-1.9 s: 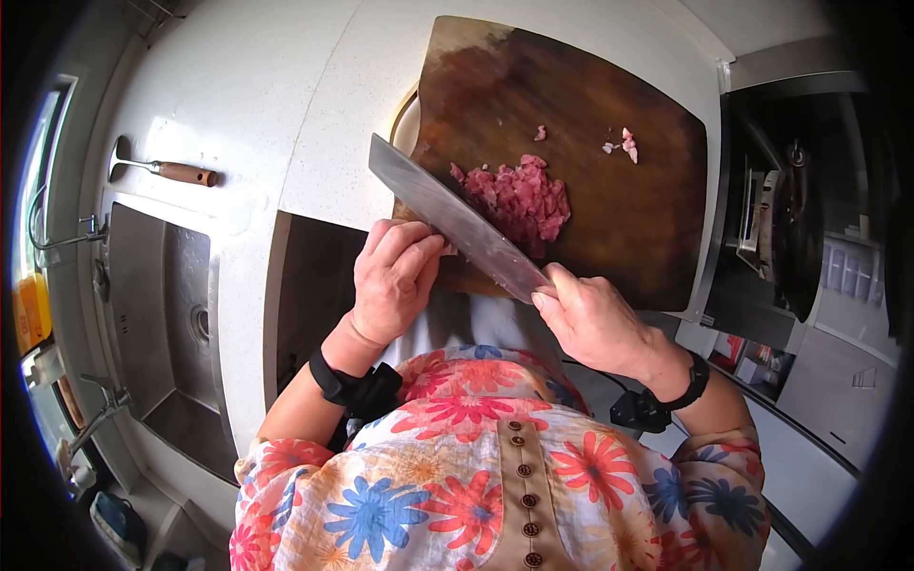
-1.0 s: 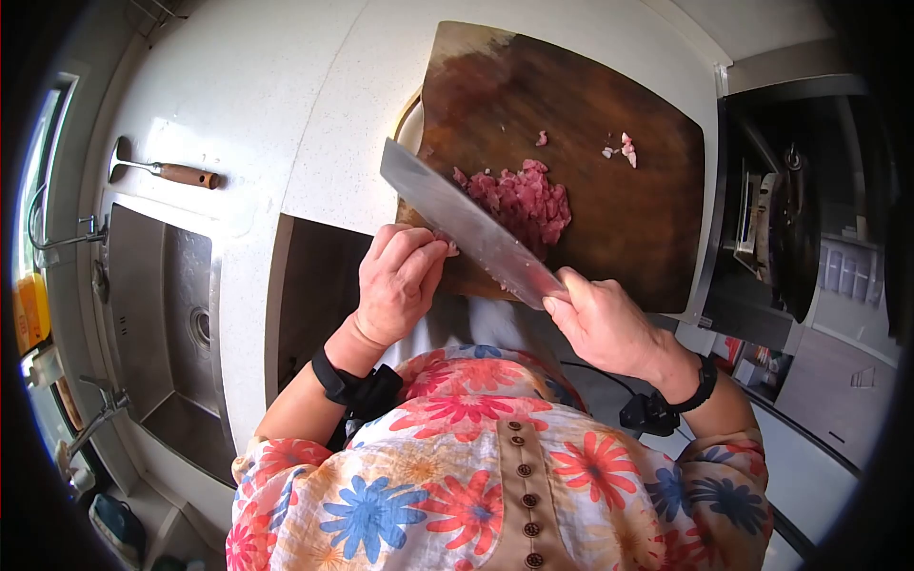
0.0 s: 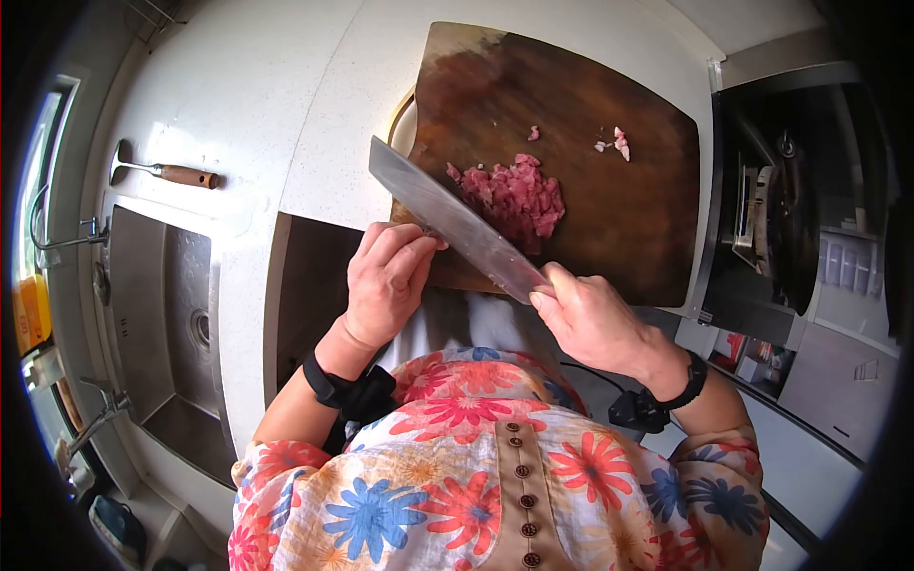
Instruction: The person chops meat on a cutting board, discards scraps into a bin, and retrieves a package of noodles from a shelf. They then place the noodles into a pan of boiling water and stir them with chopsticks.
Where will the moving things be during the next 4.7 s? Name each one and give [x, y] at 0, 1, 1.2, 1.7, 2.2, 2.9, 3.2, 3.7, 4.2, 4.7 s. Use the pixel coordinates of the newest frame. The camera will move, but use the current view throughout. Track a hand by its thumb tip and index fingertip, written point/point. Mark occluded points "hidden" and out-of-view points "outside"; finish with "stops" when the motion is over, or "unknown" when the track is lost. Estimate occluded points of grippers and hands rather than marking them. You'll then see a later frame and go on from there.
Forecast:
steel cleaver: [458, 223] [442, 217] [407, 193] [552, 174] [611, 262] [638, 247] [634, 260] [699, 207] [705, 211] [713, 218]
pile of diced red meat: [516, 198] [516, 198] [516, 198] [516, 198] [516, 198] [527, 210] [538, 210] [502, 194] stops
left hand: [426, 251]/[433, 241] [426, 257]/[435, 246] [427, 258]/[436, 248] [433, 241]/[441, 236] [478, 204]/[489, 192] [554, 199]/[564, 191] [578, 216]/[580, 209] [596, 142]/[589, 142] [591, 136]/[586, 133] [629, 149]/[622, 138]
right hand: [536, 297]/[550, 292] [519, 286]/[536, 283] [489, 255]/[507, 256] [623, 273]/[634, 273] [680, 296]/[689, 282] [689, 272]/[701, 259] [682, 270]/[694, 262] [715, 275]/[720, 267] [716, 282]/[718, 277] [717, 278]/[718, 285]

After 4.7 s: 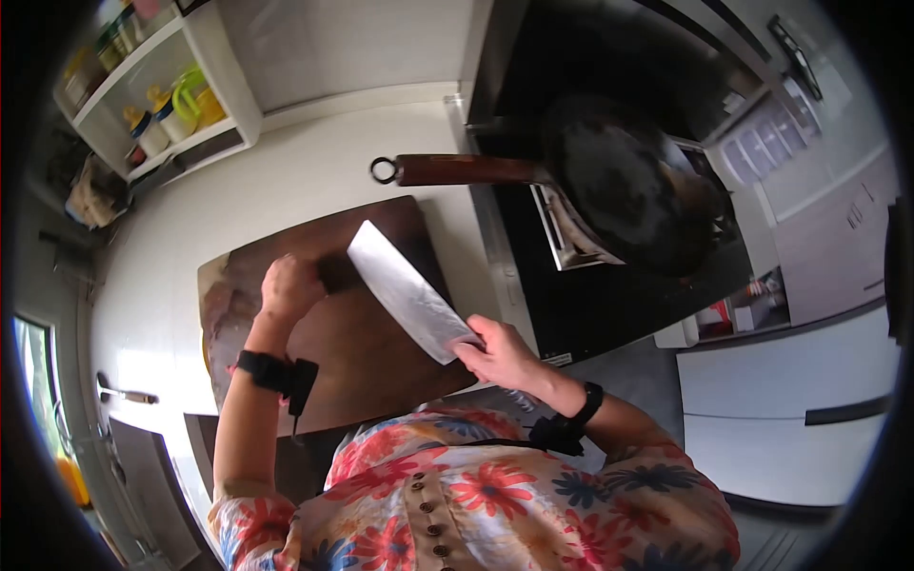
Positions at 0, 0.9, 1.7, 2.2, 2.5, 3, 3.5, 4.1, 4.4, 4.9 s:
steel cleaver: [410, 295] [382, 294] [387, 291] [385, 294] [378, 291] [380, 292] [353, 309] [374, 279] [323, 409] hidden
pale meat fat scraps: hidden hidden [294, 293] hidden hidden hidden hidden [245, 495] outside outside
left hand: [317, 289]/[313, 283] [299, 308]/[296, 301] [290, 274]/[293, 276] [321, 289]/[319, 280] [309, 285]/[314, 280] [285, 280]/[291, 277] [283, 307]/[287, 308] [242, 506]/[239, 502] outside outside
right hand: [456, 347]/[471, 349] [446, 345]/[453, 345] [448, 344]/[455, 346] [447, 344]/[452, 344] [439, 337]/[445, 337] [416, 336]/[418, 332] [429, 343]/[423, 319] [453, 281]/[457, 270] [333, 437]/[326, 423] outside

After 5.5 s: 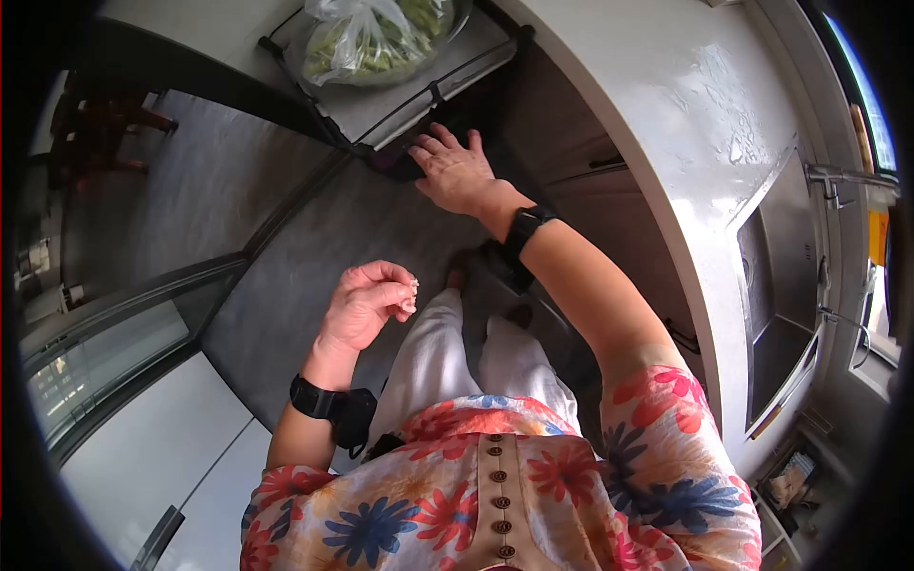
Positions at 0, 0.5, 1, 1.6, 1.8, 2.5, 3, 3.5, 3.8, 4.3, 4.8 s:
pale meat fat scraps: [411, 293] [398, 287] [411, 285] [395, 287] [396, 292] [405, 312] [459, 267] [485, 275] [454, 283] [409, 295] [347, 319]
green vegetable scrap: hidden hidden hidden hidden hidden [508, 132] [508, 207] [493, 265] [479, 287] [403, 300] [344, 321]
black mesh basket with purple lining: [421, 150] [450, 179] [463, 179] [475, 185] [482, 187] [482, 187] [482, 187] [482, 187] [482, 187] [482, 187] [463, 196]
clear empty plastic bag: hidden [428, 194] [457, 200] [479, 198] stops
left hand: [405, 289]/[408, 284] [391, 281]/[394, 276] [405, 279]/[409, 275] [390, 279]/[393, 276] [392, 285]/[393, 281] [398, 312]/[398, 306] [444, 258]/[455, 256] [467, 254]/[484, 262] [463, 275]/[480, 273] [385, 290]/[399, 288] [335, 315]/[341, 314]
right hand: [421, 176]/[416, 152] [481, 195]/[473, 193] [524, 194]/[519, 190] [501, 261]/[505, 258] [527, 208]/[527, 209] [508, 133]/[509, 129] [523, 199]/[501, 197] [504, 261]/[496, 255] [489, 288]/[480, 275] [472, 253]/[466, 246] [381, 222]/[366, 206]

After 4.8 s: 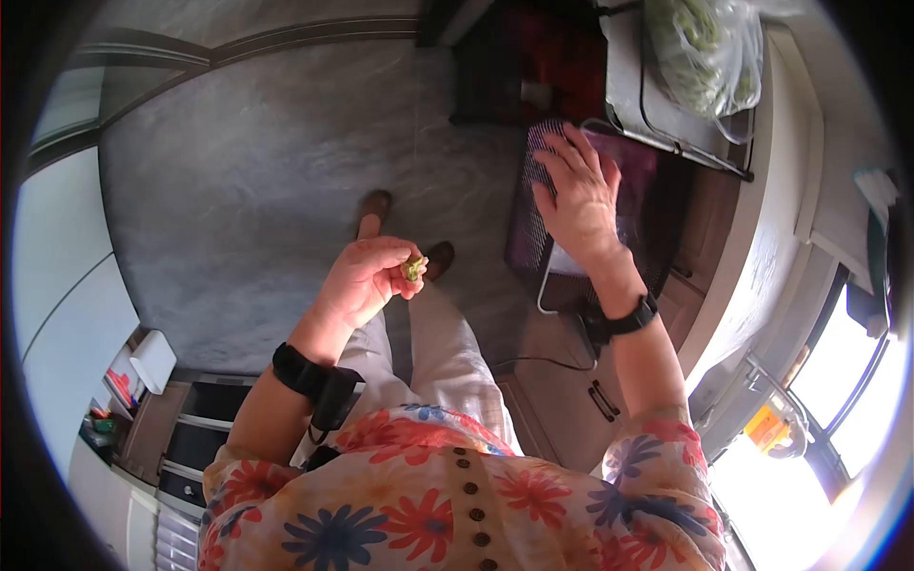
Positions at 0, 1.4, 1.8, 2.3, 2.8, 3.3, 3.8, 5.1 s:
pale meat fat scraps: [420, 268] [361, 226] [342, 223] [357, 221] [398, 237] [367, 247] [357, 258] [371, 242]
green vegetable scrap: [413, 268] [353, 224] [333, 220] [350, 216] [391, 232] [360, 244] [352, 254] [363, 242]
plastic bag of green vegetables: [703, 54] [703, 54] [703, 54] [743, 64] [721, 45] [718, 36] stops
left hand: [401, 250]/[414, 256] [340, 206]/[355, 212] [324, 199]/[340, 207] [335, 197]/[352, 205] [376, 212]/[392, 217] [346, 230]/[359, 234] [339, 246]/[349, 245] [352, 231]/[364, 232]
right hand: [543, 186]/[542, 156] [516, 67]/[541, 47] [703, 17]/[722, 2] [812, 57]/[810, 61] [801, 57]/[813, 57] [531, 67]/[539, 61] [542, 29]/[544, 33] [532, 323]/[532, 319]

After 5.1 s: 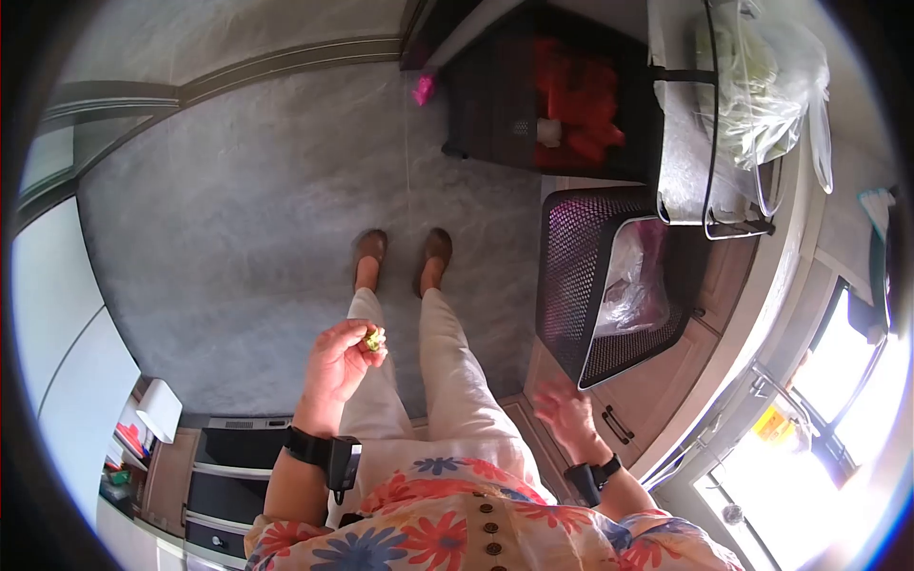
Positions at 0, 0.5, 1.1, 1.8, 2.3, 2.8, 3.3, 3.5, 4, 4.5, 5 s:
pale meat fat scraps: [380, 340] [381, 330] [378, 322] [338, 245] [351, 247] [373, 297] [421, 342] [451, 349] [460, 365] [428, 364] [384, 378]
green vegetable scrap: [371, 340] [373, 330] [370, 321] [331, 247] [346, 249] [364, 296] [410, 334] [441, 344] [451, 358] [418, 363] [373, 373]
pink roll of plastic bags: [423, 90] [423, 90] [423, 90] [413, 89] [391, 120] [380, 181] [531, 326] [625, 356] [682, 261] [615, 241] [643, 128]
left hand: [357, 328]/[371, 330] [359, 319]/[372, 319] [356, 310]/[367, 309] [321, 243]/[331, 241] [333, 243]/[344, 239] [351, 285]/[366, 284] [399, 304]/[409, 319] [436, 315]/[444, 328] [442, 332]/[456, 342] [405, 341]/[421, 350] [363, 351]/[377, 357]
right hand: [548, 384]/[547, 376] [552, 371]/[554, 362] [409, 206]/[416, 190] [410, 105]/[413, 87] [394, 125]/[398, 123] [410, 196]/[404, 179] [493, 322]/[487, 314] [588, 345]/[570, 334] [693, 265]/[676, 256] [596, 264]/[606, 232] [557, 178]/[567, 132]

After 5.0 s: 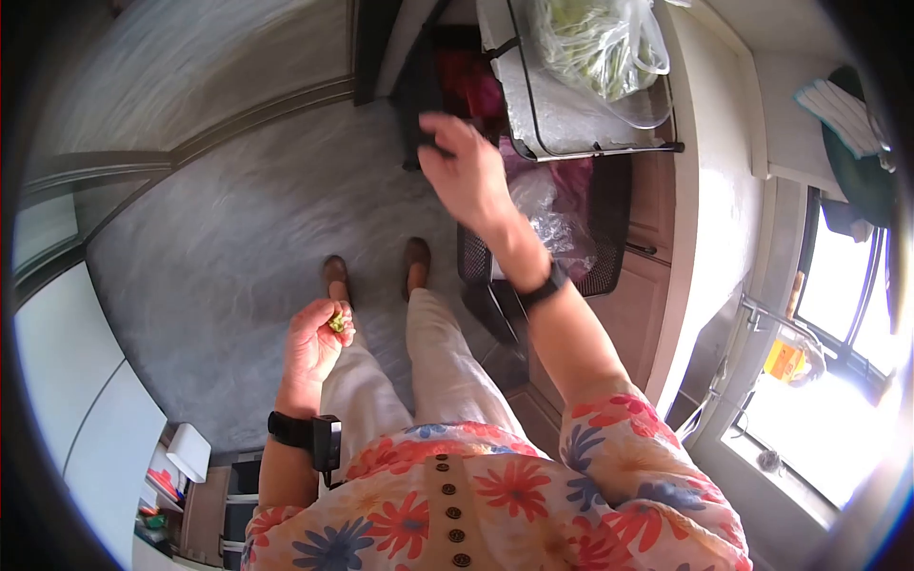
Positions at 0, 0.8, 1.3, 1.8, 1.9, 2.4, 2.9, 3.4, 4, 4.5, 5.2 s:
pale meat fat scraps: [344, 325] [400, 327] [391, 336] [418, 340] [435, 346] [558, 412] [655, 403] [651, 417] hidden hidden hidden
green vegetable scrap: [336, 323] [391, 321] [381, 327] [408, 333] [428, 339] [557, 405] [658, 394] [654, 409] [614, 386] hidden hidden
clear empty plastic bag: [547, 221] [581, 278] [520, 248] [623, 304] [650, 332] [594, 381] [624, 408] [597, 431] [618, 367] [635, 357] [637, 369]
left hand: [326, 306]/[337, 310] [382, 299]/[393, 310] [373, 309]/[383, 316] [405, 308]/[412, 319] [429, 310]/[434, 325] [574, 383]/[562, 397] [673, 375]/[664, 386] [667, 392]/[662, 400] [624, 379]/[621, 379] [622, 361]/[629, 358] [595, 351]/[607, 343]
right hand: [429, 152]/[430, 119] [625, 318]/[613, 312] [542, 289]/[528, 279] [652, 391]/[656, 369] [673, 434]/[677, 423] [575, 435]/[635, 388] [583, 418]/[608, 390] [569, 435]/[580, 393] [607, 387]/[608, 371] [641, 373]/[632, 377] [668, 405]/[663, 405]

